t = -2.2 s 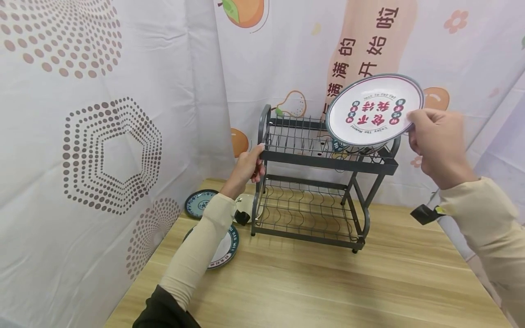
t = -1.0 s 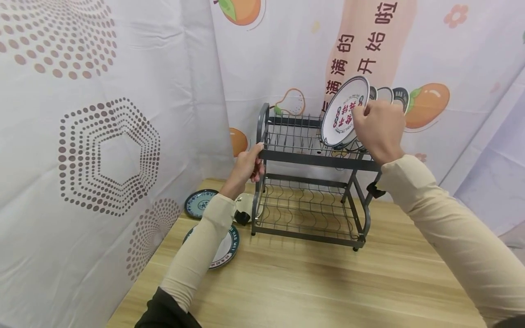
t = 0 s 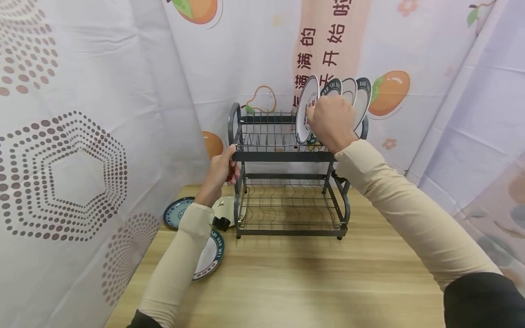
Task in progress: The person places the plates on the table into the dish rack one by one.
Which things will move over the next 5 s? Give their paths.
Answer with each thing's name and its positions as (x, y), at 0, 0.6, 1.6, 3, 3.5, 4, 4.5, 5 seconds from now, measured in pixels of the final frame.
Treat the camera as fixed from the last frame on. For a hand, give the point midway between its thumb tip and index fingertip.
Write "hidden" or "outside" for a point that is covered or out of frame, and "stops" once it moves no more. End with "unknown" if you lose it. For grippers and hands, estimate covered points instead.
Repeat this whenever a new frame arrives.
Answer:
left hand: (231, 156) (230, 156) (230, 157) (180, 227) (168, 253) (164, 261) stops
right hand: (319, 112) (322, 117) (368, 154) stops

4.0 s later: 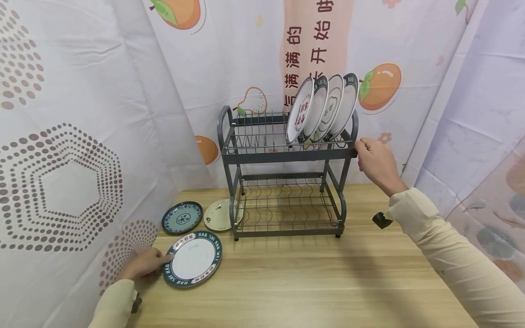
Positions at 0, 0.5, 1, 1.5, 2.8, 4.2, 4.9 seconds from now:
white plate with teal lettered rim: (193, 259) (192, 259) (195, 258) (193, 258) (200, 236) (224, 232) (239, 233)
left hand: (162, 266) (162, 269) (164, 266) (162, 264) (167, 245) (193, 237) (208, 236)

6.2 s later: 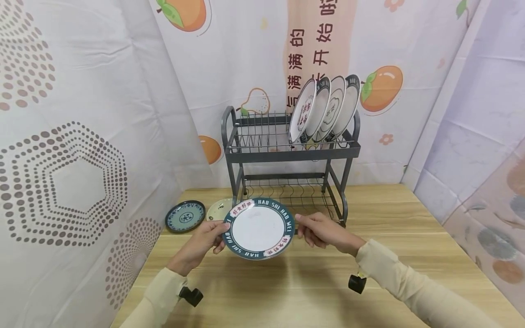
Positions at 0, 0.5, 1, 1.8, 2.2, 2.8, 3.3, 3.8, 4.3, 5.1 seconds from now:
white plate with teal lettered rim: (258, 229) (263, 230) (269, 230) (280, 222) (285, 219) (290, 215) (294, 203) (297, 174) (297, 140) (298, 101)
left hand: (226, 233) (231, 234) (233, 235) (218, 178) (223, 163) (227, 158) stops
right hand: (298, 230) (294, 235) (298, 230) (309, 221) (314, 219) (320, 213) (328, 200) (333, 168) (332, 135) (334, 98)

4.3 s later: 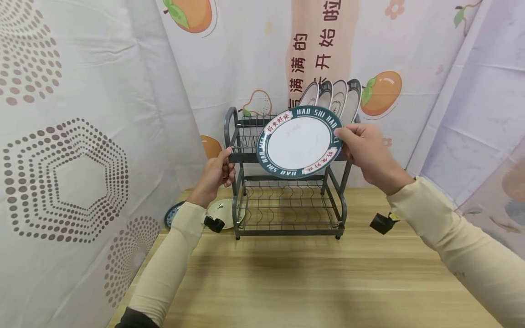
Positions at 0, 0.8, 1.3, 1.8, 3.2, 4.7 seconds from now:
white plate with teal lettered rim: (299, 141) (301, 103) (302, 101) (297, 108) (289, 113) (291, 113)
right hand: (335, 137) (337, 101) (329, 95) (316, 99) (302, 111) (361, 143)

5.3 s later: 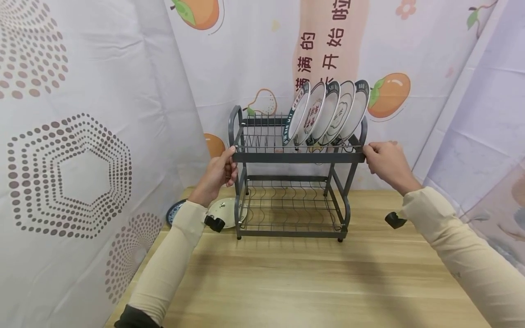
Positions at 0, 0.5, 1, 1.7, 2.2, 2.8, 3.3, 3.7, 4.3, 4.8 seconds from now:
small blue floral plate: (174, 213) (174, 213) (174, 213) (174, 213) (189, 213) (189, 213) (188, 213) (188, 214) (187, 213) (187, 209)
left hand: (230, 158) (223, 164) (202, 185) (174, 211) (167, 223) (169, 231) (169, 231) (168, 229) (165, 225) (165, 221)

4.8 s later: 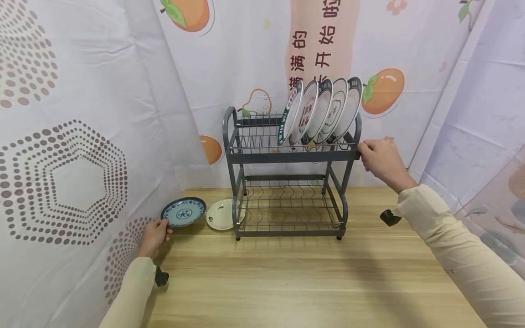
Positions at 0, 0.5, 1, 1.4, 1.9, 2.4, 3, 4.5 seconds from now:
small blue floral plate: (184, 212) (187, 210) (195, 209) (200, 209) (207, 212) (218, 214) (226, 215) (256, 218)
left hand: (163, 225) (164, 223) (169, 222) (173, 223) (179, 224) (190, 224) (197, 223) (227, 222)
right hand: (364, 152) (364, 152) (365, 152) (364, 152) (364, 153) (363, 152) (366, 157) (289, 222)

